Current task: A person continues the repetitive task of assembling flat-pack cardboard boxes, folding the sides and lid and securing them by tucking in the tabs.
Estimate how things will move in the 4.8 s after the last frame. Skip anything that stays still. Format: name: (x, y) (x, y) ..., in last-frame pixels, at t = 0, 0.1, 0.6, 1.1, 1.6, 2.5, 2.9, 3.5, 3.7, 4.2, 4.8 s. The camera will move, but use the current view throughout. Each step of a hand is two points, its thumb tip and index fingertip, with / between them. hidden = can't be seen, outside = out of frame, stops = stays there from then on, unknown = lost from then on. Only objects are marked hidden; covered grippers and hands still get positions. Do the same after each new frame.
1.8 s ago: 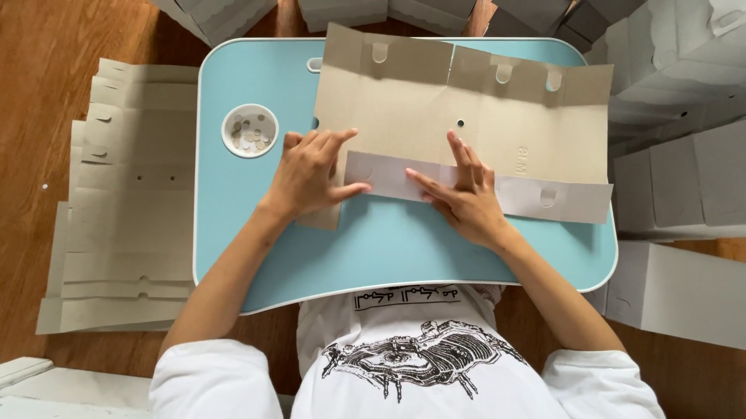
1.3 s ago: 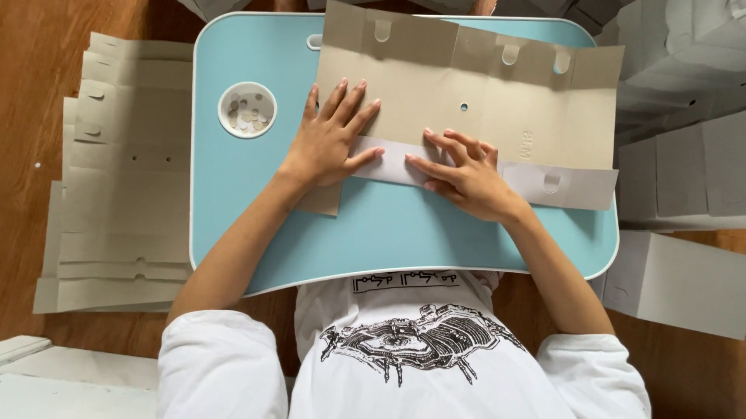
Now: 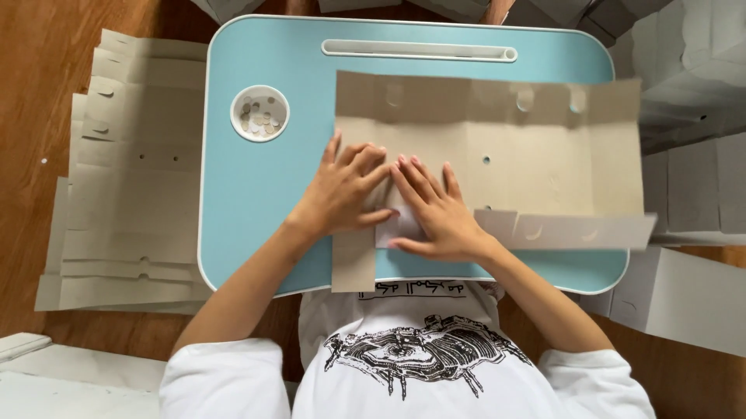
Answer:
flat-pack cardboard box, brown inside and white outside: (486, 173) (499, 192) (505, 202) (504, 200) (501, 201) (496, 201) (495, 195) (499, 186) (496, 186) (495, 180) (493, 179)
left hand: (388, 217)/(393, 170) (400, 223)/(409, 174) (410, 231)/(419, 169) (410, 222)/(418, 165) (406, 217)/(409, 158) (396, 186)/(401, 154) (362, 231)/(383, 171) (363, 237)/(392, 165) (361, 239)/(391, 163) (361, 241)/(385, 155) (357, 236)/(382, 154)
right hand: (392, 246)/(392, 170) (405, 260)/(401, 180) (471, 284)/(432, 203) (437, 271)/(413, 182) (380, 260)/(390, 153) (362, 256)/(352, 236) (370, 243)/(364, 234) (374, 256)/(362, 195) (356, 255)/(359, 195) (380, 257)/(377, 200) (342, 258)/(345, 201)

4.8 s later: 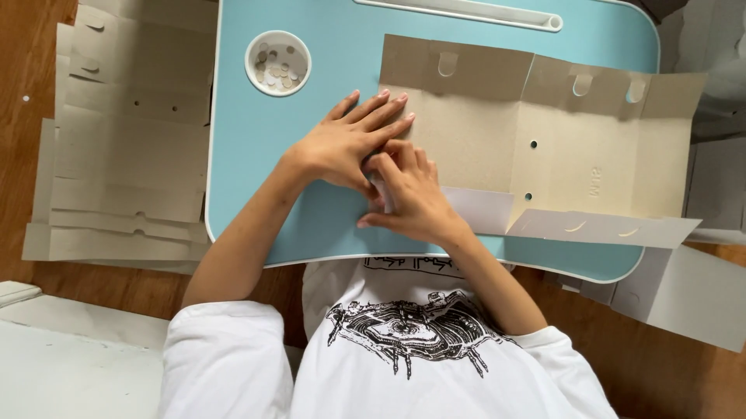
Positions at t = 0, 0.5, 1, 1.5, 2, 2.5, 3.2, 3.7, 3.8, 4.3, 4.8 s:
flat-pack cardboard box, brown inside and white outside: (533, 157) (422, 105) (452, 77) (373, 136) (328, 128) (347, 130) (355, 128) stops
left hand: (379, 207)/(412, 120) (321, 77)/(315, 46) (390, 137)/(398, 116) (444, 243)/(466, 198) (439, 187)/(435, 132) (452, 197)/(460, 148) (449, 203)/(478, 185) (454, 201)/(482, 177) stops
right hand: (361, 229)/(369, 169) (360, 266)/(348, 265) (490, 237)/(489, 226) (527, 168)/(523, 157) (474, 237)/(477, 203) (495, 169)/(501, 164) (497, 208)/(497, 173) (457, 205)/(481, 132) (462, 205)/(484, 133) (498, 210)/(523, 127) (467, 206)/(485, 122)

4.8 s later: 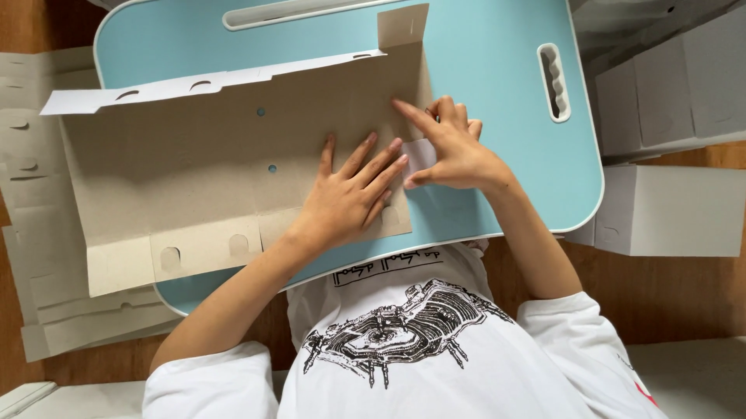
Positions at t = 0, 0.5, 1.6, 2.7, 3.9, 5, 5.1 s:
flat-pack cardboard box, brown inside and white outside: (263, 151) (293, 143) (308, 123) (303, 123) (297, 124) (308, 121) (329, 110)
left hand: (388, 192)/(408, 158) (362, 195)/(370, 149) (369, 187)/(385, 150) (369, 185)/(388, 144) (370, 184)/(372, 128) (390, 211)/(355, 122) (393, 220)/(355, 123)
right hand: (407, 190)/(396, 103) (424, 169)/(417, 141) (444, 144)/(435, 119) (446, 148)/(427, 102) (383, 167)/(385, 91) (354, 179)/(336, 112) (372, 167)/(358, 118)

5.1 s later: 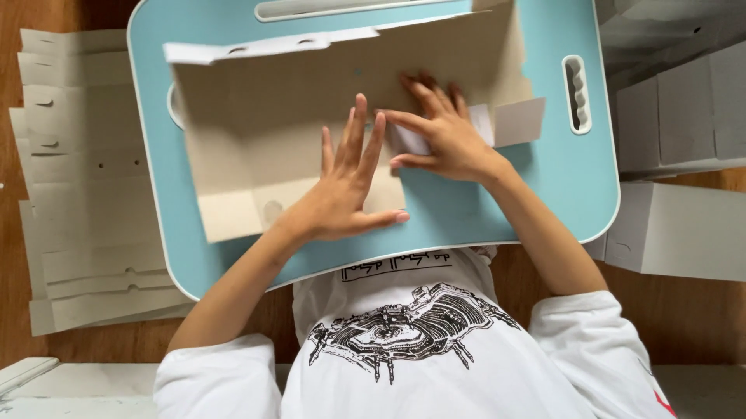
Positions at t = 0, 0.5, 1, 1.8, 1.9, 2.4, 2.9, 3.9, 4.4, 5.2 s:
flat-pack cardboard box, brown inside and white outside: (354, 105) (378, 90) (392, 93) (389, 94) (389, 95) (382, 92) (387, 95) (393, 84) stops
left hand: (410, 216)/(381, 117) (362, 158)/(367, 117) (371, 167)/(395, 130) (370, 162)/(383, 126) (369, 163)/(381, 126) (356, 152)/(353, 102) (294, 142)/(304, 117) (303, 149)/(303, 102) (320, 146)/(324, 116) (324, 145)/(328, 115)
right hand: (392, 164)/(381, 115) (389, 205)/(388, 162) (412, 132)/(404, 127) (389, 165)/(388, 86) (384, 166)/(387, 82) (366, 162)/(361, 87) (373, 200)/(354, 171) (371, 144)/(360, 111) (374, 150)/(367, 123) (337, 159)/(330, 94)

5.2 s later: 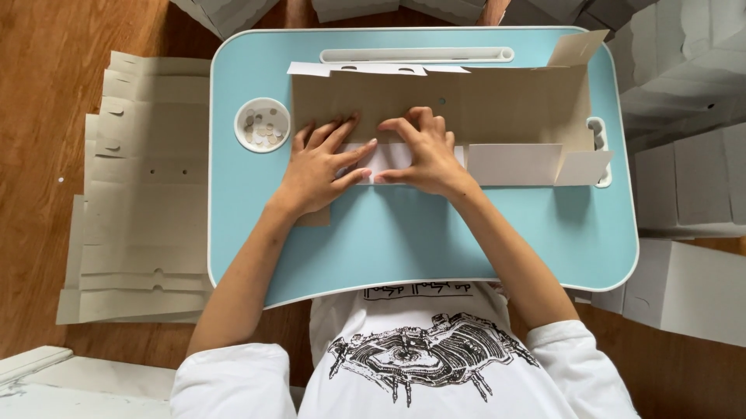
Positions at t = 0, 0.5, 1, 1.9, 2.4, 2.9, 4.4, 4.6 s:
flat-pack cardboard box, brown inside and white outside: (442, 126) (444, 129) (443, 131) (441, 131) (446, 135) (452, 138) (433, 185) (435, 186)
left hand: (369, 173)/(375, 146) (368, 171)/(376, 147) (367, 171)/(377, 147) (354, 156)/(361, 138) (338, 244)/(341, 131) (332, 165)/(337, 144) (295, 135)/(314, 100) (297, 138)/(310, 90)
right hand: (379, 185)/(380, 129) (419, 193)/(402, 145) (398, 193)/(388, 137) (335, 183)/(349, 115) (324, 176)/(347, 124) (341, 174)/(351, 129) (295, 162)/(311, 130) (295, 167)/(311, 131)

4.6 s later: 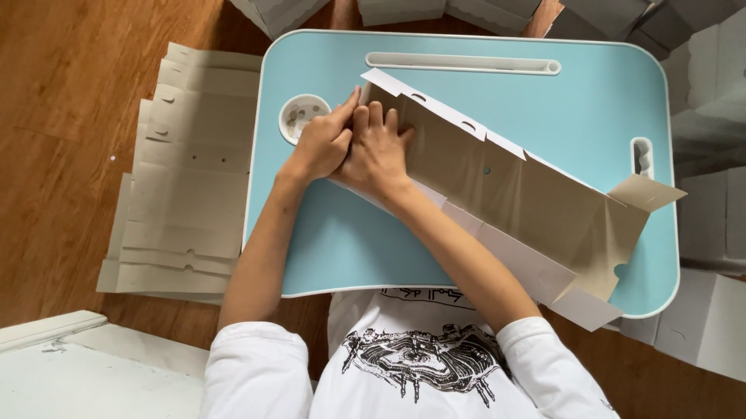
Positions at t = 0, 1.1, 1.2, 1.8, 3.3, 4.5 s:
flat-pack cardboard box, brown inside and white outside: (476, 191) (500, 182) (498, 185) (489, 189) (460, 184) (444, 153)
left hand: (343, 133)/(361, 88) (373, 151)/(374, 110) (390, 169)/(381, 114) (514, 260)/(534, 239) (516, 268)/(524, 273) (525, 171)/(526, 128)
right hand: (339, 161)/(357, 127) (601, 266)/(660, 241) (636, 288)/(691, 272) (577, 296)/(573, 287) (616, 185)/(622, 157) (628, 138)/(619, 136)

